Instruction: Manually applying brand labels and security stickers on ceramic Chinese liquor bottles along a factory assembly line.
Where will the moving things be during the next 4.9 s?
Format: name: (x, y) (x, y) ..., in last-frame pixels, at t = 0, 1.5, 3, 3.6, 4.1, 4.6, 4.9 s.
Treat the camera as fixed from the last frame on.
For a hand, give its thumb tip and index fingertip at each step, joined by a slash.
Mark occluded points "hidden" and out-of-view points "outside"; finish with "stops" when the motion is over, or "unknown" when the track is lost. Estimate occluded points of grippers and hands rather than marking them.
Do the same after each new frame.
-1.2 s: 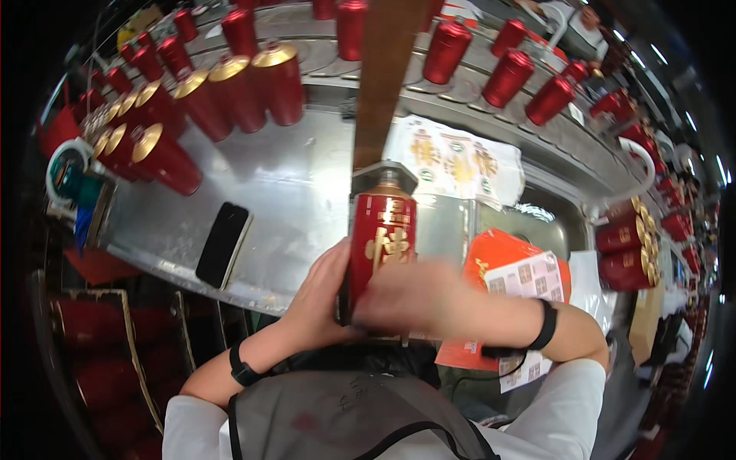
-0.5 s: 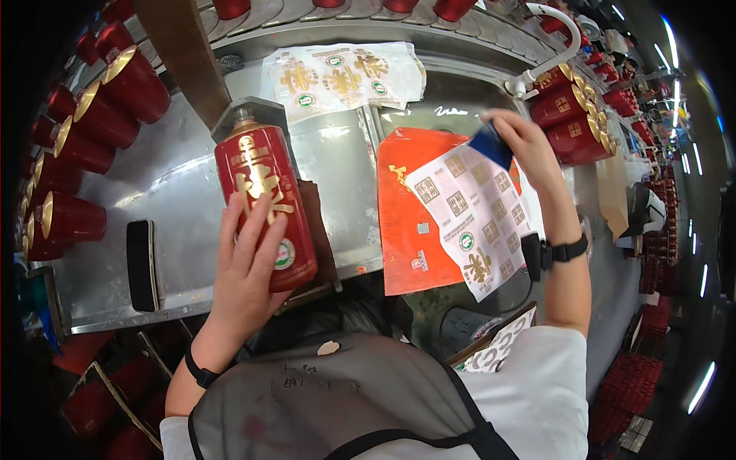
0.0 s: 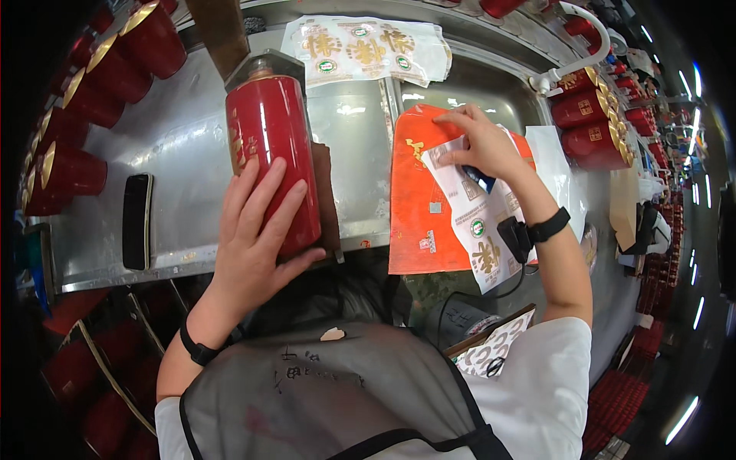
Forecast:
blue plastic squeegee: (478, 176) (352, 161) (365, 196) (334, 229) stops
square gold character decal: (443, 159) (285, 125) stops
left hand: (310, 247)/(291, 179) (308, 181)/(237, 114) (301, 165)/(257, 103) (302, 171)/(257, 105) stops
right hand: (443, 161)/(441, 121) (292, 128)/(310, 106) (382, 162)/(363, 148) (327, 224)/(332, 200) stops

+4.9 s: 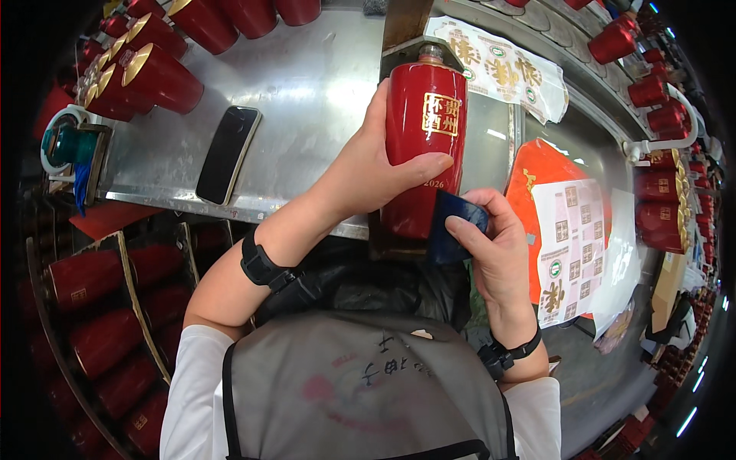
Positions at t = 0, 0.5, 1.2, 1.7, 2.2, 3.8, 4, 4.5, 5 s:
red ceramic liquor bottle: (424, 145) (423, 143) (410, 150) (423, 150) (414, 146) (428, 136) (433, 139) (408, 132) (390, 130)
blue plastic squeegee: (457, 228) (473, 217) (419, 113) (492, 58) (451, 211) hidden (502, 48) (476, 33) (450, 21)
square gold character decal: (442, 114) (439, 114) (438, 120) (437, 124) (430, 124) hidden (455, 106) (426, 107) (408, 98)
left hand: (446, 164)/(408, 83) (442, 166)/(404, 81) (419, 165)/(387, 82) (438, 173)/(398, 83) (402, 214)/(382, 100) (409, 55)/(446, 84) (403, 58)/(434, 73) (366, 58)/(417, 82) (371, 51)/(418, 71)
right hand: (450, 222)/(460, 201) (468, 205)/(475, 181) (411, 124)/(406, 98) (482, 64)/(481, 43) (451, 203)/(439, 183) (464, 93)/(457, 81) (478, 77)/(470, 59) (426, 203)/(407, 189) (453, 37)/(451, 19)

